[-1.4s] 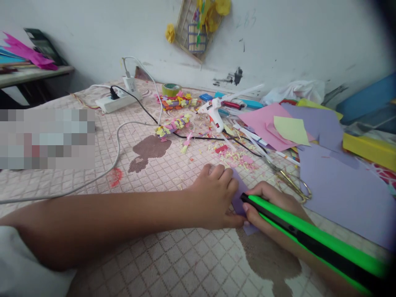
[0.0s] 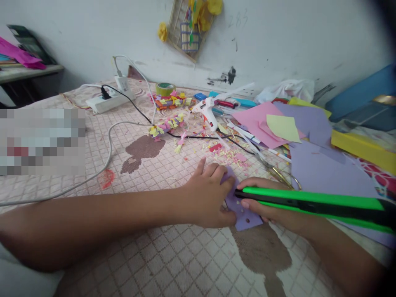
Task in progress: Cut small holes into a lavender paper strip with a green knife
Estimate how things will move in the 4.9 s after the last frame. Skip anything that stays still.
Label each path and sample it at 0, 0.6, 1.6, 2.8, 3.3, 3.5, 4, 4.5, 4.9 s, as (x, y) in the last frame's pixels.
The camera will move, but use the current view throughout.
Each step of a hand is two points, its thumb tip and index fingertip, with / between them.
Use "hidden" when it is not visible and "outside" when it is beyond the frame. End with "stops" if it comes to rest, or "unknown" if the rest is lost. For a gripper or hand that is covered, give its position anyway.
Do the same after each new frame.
green utility knife: (309, 205) (309, 214) (310, 205) (314, 204) (311, 199) (310, 198) (304, 190) (302, 187) (300, 186)
lavender paper strip with holes: (241, 206) (240, 206) (239, 203) (235, 202) (234, 200) stops
left hand: (238, 217)/(236, 179) (250, 226)/(234, 179) (248, 226)/(238, 179) (228, 211)/(241, 179) (232, 219)/(244, 184) (230, 215)/(244, 181) (223, 212)/(245, 184) (223, 214)/(245, 186) (232, 214)/(243, 185)
right hand: (241, 200)/(236, 191) (245, 202)/(237, 194) (250, 203)/(238, 192) (246, 202)/(247, 194) (246, 201)/(244, 192) stops

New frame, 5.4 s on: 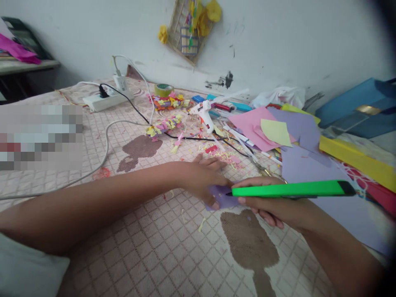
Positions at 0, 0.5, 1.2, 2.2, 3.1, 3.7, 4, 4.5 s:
green utility knife: (291, 190) (292, 188) (289, 196) (292, 202) (287, 202) (284, 198) (281, 193) (274, 183)
lavender paper strip with holes: (225, 197) (224, 191) (228, 204) (227, 205) stops
left hand: (217, 209)/(235, 187) (210, 200)/(230, 179) (212, 199)/(228, 188) (217, 207)/(229, 187) (210, 197)/(226, 182) (208, 197)/(222, 185) stops
right hand: (236, 198)/(229, 187) (239, 196)/(255, 212) (230, 197)/(232, 198) (231, 199)/(233, 200) (227, 200)/(226, 195) (226, 200)/(226, 195) (226, 199)/(227, 196) (227, 197)/(225, 191)

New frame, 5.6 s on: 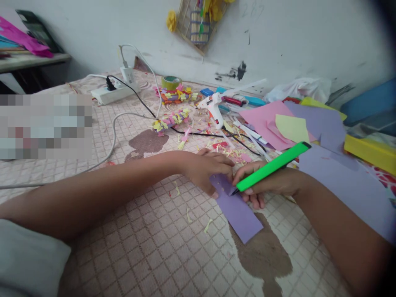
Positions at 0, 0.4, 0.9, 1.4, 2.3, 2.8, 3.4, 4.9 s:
green utility knife: (271, 167) (280, 166) (279, 174) (277, 171) (270, 168) (345, 196) (286, 238) (327, 230)
lavender paper strip with holes: (236, 209) (237, 208) (235, 209) (235, 209) (236, 208) (242, 190) (227, 178) (248, 199)
left hand: (212, 196)/(228, 185) (213, 195)/(230, 185) (213, 196)/(228, 186) (210, 195)/(227, 186) (211, 196)/(230, 184) (225, 178)/(228, 173) (224, 171)/(226, 171) (233, 180)/(242, 193)
right hand: (243, 195)/(234, 187) (248, 189)/(238, 180) (243, 199)/(233, 191) (243, 197)/(232, 190) (244, 195)/(234, 186) (257, 179)/(258, 173) (250, 199)/(237, 187) (260, 182)/(266, 164)

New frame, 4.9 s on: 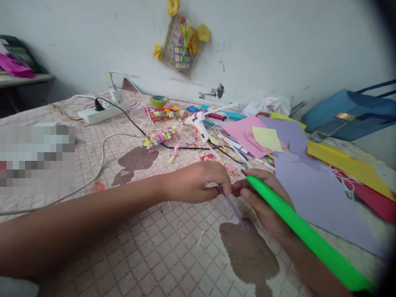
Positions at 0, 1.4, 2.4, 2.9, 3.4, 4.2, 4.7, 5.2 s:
green utility knife: (296, 225) hidden (287, 219) (318, 215) (304, 218) (289, 221) (253, 201) (255, 208)
lavender paper strip with holes: (233, 206) (228, 218) (218, 169) (224, 180) (226, 180) (234, 200) (207, 173) (208, 182)
purple paper roll decorated with flowers: (160, 138) (160, 138) (160, 138) (160, 138) (160, 138) (160, 138) (159, 135) (166, 125)
left hand: (219, 190)/(227, 202) (228, 209)/(231, 217) (217, 174)/(213, 161) (223, 179)/(220, 175) (228, 181)/(225, 174) (235, 205)/(225, 196) (157, 148)/(156, 137) (159, 131)/(168, 141)

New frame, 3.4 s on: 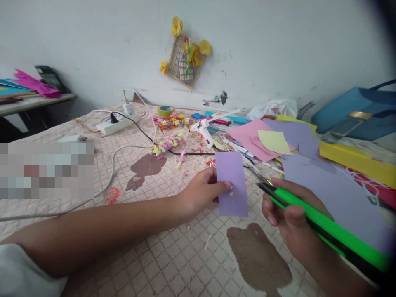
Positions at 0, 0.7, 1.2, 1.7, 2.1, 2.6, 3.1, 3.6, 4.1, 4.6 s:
green utility knife: (311, 221) (298, 225) (259, 204) (261, 212) (266, 225) (259, 231) (252, 237) (232, 233) (240, 236) (275, 243)
lavender paper strip with holes: (231, 184) (240, 204) (212, 178) (214, 186) (213, 191) (208, 195) (203, 198) (194, 208) (201, 202) (199, 206)
purple paper roll decorated with flowers: (168, 144) (168, 144) (166, 142) (174, 134) (178, 143) (158, 132) (144, 126) stops
left hand: (233, 184)/(231, 179) (241, 208)/(231, 200) (165, 155)/(164, 144) (167, 139)/(175, 148) (171, 143)/(175, 159) (162, 136)/(167, 148) (187, 163)/(186, 175) (203, 183)/(197, 181) (196, 171)/(192, 174) (202, 181)/(195, 188)

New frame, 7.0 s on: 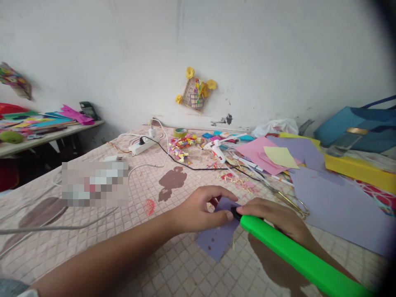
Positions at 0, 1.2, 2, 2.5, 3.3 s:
green utility knife: (291, 252) (290, 253) (298, 261) (302, 260) (296, 262)
left hand: (234, 217)/(237, 205) (231, 215)/(236, 203) (224, 208)/(238, 197) (221, 208)/(236, 203) (226, 208)/(234, 204)

